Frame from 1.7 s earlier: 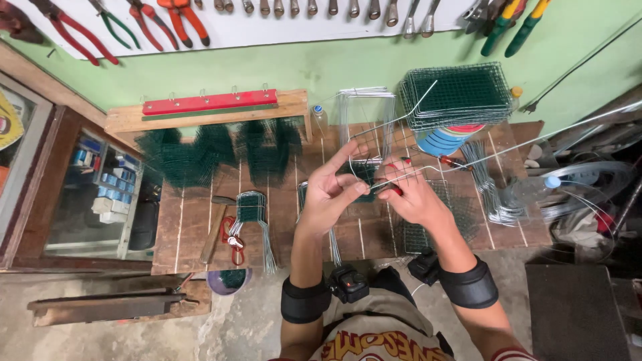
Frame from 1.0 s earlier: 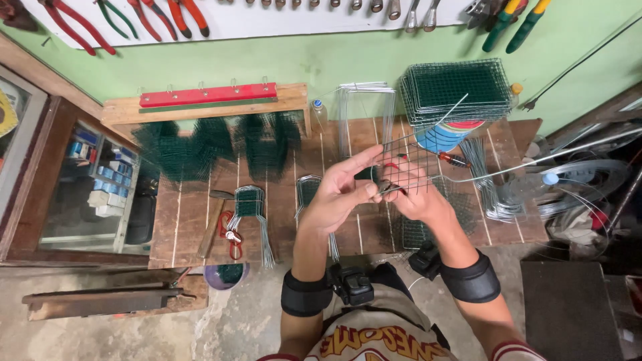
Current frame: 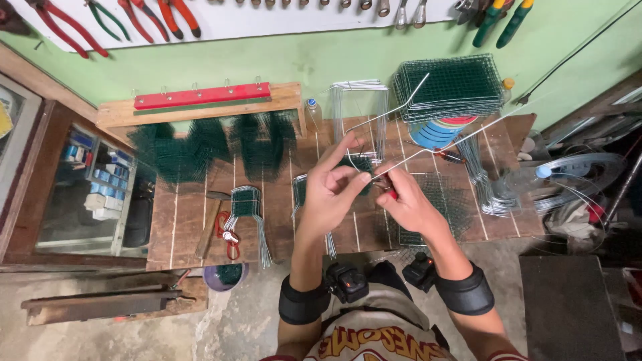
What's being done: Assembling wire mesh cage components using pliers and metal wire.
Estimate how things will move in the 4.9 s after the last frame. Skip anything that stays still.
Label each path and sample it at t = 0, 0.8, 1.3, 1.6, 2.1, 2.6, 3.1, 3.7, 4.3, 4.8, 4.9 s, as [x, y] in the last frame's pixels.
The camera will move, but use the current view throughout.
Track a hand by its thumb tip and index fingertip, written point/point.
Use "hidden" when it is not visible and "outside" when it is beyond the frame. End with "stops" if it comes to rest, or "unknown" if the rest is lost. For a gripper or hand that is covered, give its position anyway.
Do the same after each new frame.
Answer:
bent wire frame with green mesh panel: [379, 145] [363, 124] [347, 124] [349, 124] [352, 132] [345, 135] [348, 133] [354, 138] stops
small red-handled pliers: [387, 185] [434, 156] [416, 157] [413, 161] [409, 166] [398, 170] [400, 176] stops
left hand: [366, 179]/[350, 132] [370, 176]/[361, 143] [373, 161]/[359, 133] [371, 159]/[355, 130] [366, 161]/[356, 136] [362, 160]/[350, 137] [368, 163]/[349, 137] [368, 164]/[346, 137] [369, 166]/[352, 137] stops
right hand: [379, 195]/[379, 175] [419, 146]/[412, 155] [395, 149]/[386, 158] [393, 155]/[383, 163] [392, 160]/[382, 166] [385, 161]/[376, 166] [376, 165]/[377, 157] [376, 168]/[379, 159] [375, 169]/[380, 161] stops

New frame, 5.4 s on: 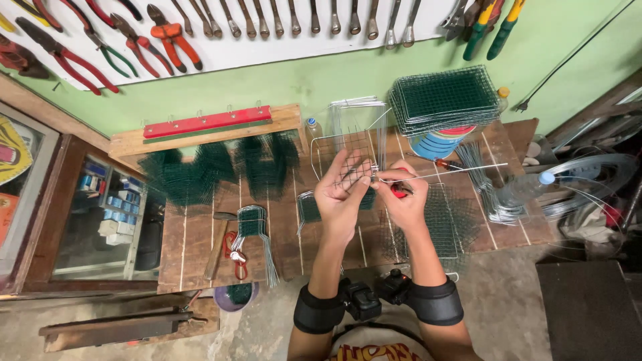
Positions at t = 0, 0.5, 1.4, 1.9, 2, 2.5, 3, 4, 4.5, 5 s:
bent wire frame with green mesh panel: [350, 160] [348, 157] [347, 161] [347, 161] [347, 160] [349, 158] [348, 160] [353, 156] [359, 170] [347, 156]
small red-handled pliers: [400, 188] [400, 187] [400, 189] [396, 188] [397, 186] [400, 185] [401, 186] [407, 184] [410, 175] [397, 177]
left hand: [366, 179]/[347, 149] [365, 179]/[344, 150] [359, 176]/[334, 146] [362, 176]/[338, 146] [363, 175]/[338, 145] [365, 177]/[341, 146] [366, 180]/[340, 149] [373, 180]/[350, 151] [375, 181]/[366, 160] [365, 176]/[343, 147]
right hand: [373, 184]/[378, 175] [372, 185]/[376, 175] [374, 183]/[375, 178] [369, 186]/[372, 175] [370, 182]/[374, 172] [372, 179]/[379, 174] [378, 175]/[383, 170] [381, 178]/[382, 177] [385, 174]/[385, 181] [384, 174]/[380, 170]

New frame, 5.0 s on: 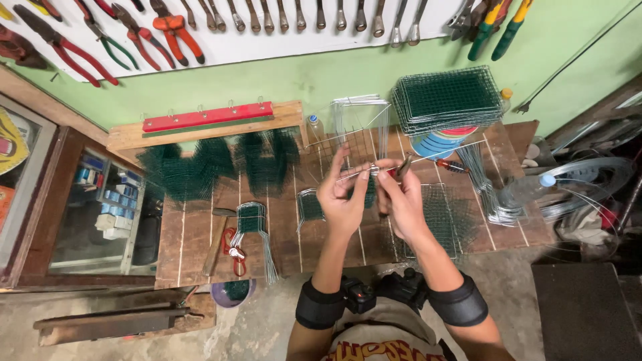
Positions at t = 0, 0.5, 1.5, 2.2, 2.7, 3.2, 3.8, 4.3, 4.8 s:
bent wire frame with green mesh panel: [346, 154] [338, 156] [341, 156] [355, 157] [356, 159] [353, 159] [351, 170] [353, 172] [357, 168]
small red-handled pliers: [395, 175] [373, 182] [371, 181] [398, 171] [402, 167] [403, 169] [381, 179] [389, 183] [390, 183]
left hand: [364, 175]/[342, 146] [357, 174]/[336, 149] [357, 174]/[341, 151] [371, 177]/[349, 144] [375, 182]/[353, 147] [379, 181]/[353, 147] [367, 180]/[348, 161] [373, 186]/[350, 161] [374, 187]/[353, 159]
right hand: [383, 173]/[379, 169] [371, 184]/[362, 190] [370, 181]/[366, 188] [383, 180]/[386, 164] [386, 178]/[390, 160] [381, 175]/[391, 161] [378, 181]/[381, 183] [389, 183]/[384, 182] [388, 183]/[380, 182]

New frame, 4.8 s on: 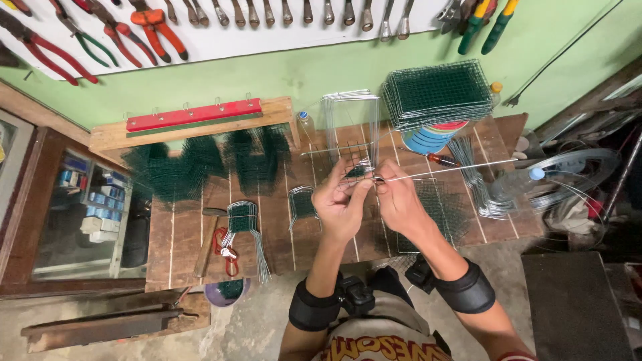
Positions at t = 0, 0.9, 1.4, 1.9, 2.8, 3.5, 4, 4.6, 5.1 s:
bent wire frame with green mesh panel: [348, 165] [350, 162] [346, 176] [348, 181] [348, 159] [346, 159] [342, 151] [356, 150] [372, 137]
small red-handled pliers: [382, 180] [388, 179] [377, 180] [369, 182] [397, 170] [395, 176] [394, 188] [414, 169] [433, 162]
left hand: [366, 184]/[344, 156] [371, 183]/[347, 152] [365, 182]/[354, 165] [355, 183]/[360, 181] [364, 187]/[342, 148] [368, 184]/[351, 151] [363, 177]/[334, 147] [377, 172]/[353, 144] [396, 164]/[367, 134]
right hand: [379, 181]/[372, 179] [381, 176]/[383, 171] [377, 184]/[370, 184] [369, 186]/[362, 202] [376, 187]/[385, 167] [376, 183]/[391, 179] [372, 185]/[375, 172] [398, 161]/[391, 164] [414, 151]/[411, 153]

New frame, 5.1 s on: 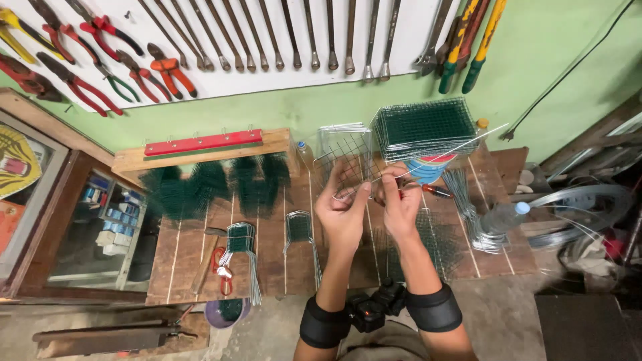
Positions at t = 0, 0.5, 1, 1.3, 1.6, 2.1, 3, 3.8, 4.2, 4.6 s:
bent wire frame with green mesh panel: [347, 162] [358, 168] [357, 165] [359, 166] [361, 168] [377, 162] [365, 169] [352, 168] [354, 169] [360, 180]
small red-handled pliers: [403, 187] [414, 189] [415, 190] [410, 187] [411, 190] [421, 186] [406, 195] [381, 194] [380, 194] [375, 194]
left hand: [366, 186]/[342, 160] [377, 188]/[353, 160] [376, 185]/[354, 156] [377, 189]/[356, 159] [378, 192]/[357, 163] [390, 192]/[373, 160] [374, 194]/[363, 176] [366, 193]/[355, 172] [369, 193]/[357, 175] [366, 192]/[361, 181]
right hand: [386, 176]/[384, 178] [396, 178]/[395, 178] [399, 177]/[395, 171] [394, 182]/[390, 166] [397, 185]/[393, 170] [411, 177]/[402, 180] [397, 190]/[387, 185] [385, 201]/[383, 193] [383, 199]/[382, 191] [380, 196]/[379, 204]

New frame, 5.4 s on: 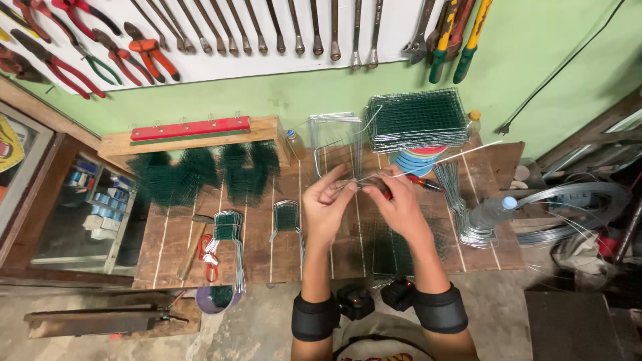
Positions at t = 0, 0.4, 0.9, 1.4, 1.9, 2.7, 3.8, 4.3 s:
bent wire frame with green mesh panel: [347, 163] [361, 170] [358, 169] [352, 173] [359, 187] [347, 188] [362, 174] [363, 175]
small red-handled pliers: [383, 188] [391, 186] [387, 187] [376, 186] [386, 194] [368, 192] [389, 190] [388, 191]
left hand: [352, 187]/[345, 166] [362, 193]/[358, 170] [369, 190]/[363, 172] [362, 187]/[357, 178] [366, 195]/[362, 191] [347, 191]/[350, 187] [357, 193]/[352, 169] [363, 195]/[357, 171]
right hand: [368, 189]/[375, 176] [368, 195]/[381, 181] [377, 187]/[379, 179] [371, 187]/[374, 186] [371, 195]/[373, 190] [362, 193]/[364, 193] [364, 200]/[376, 184] [366, 200]/[379, 187]

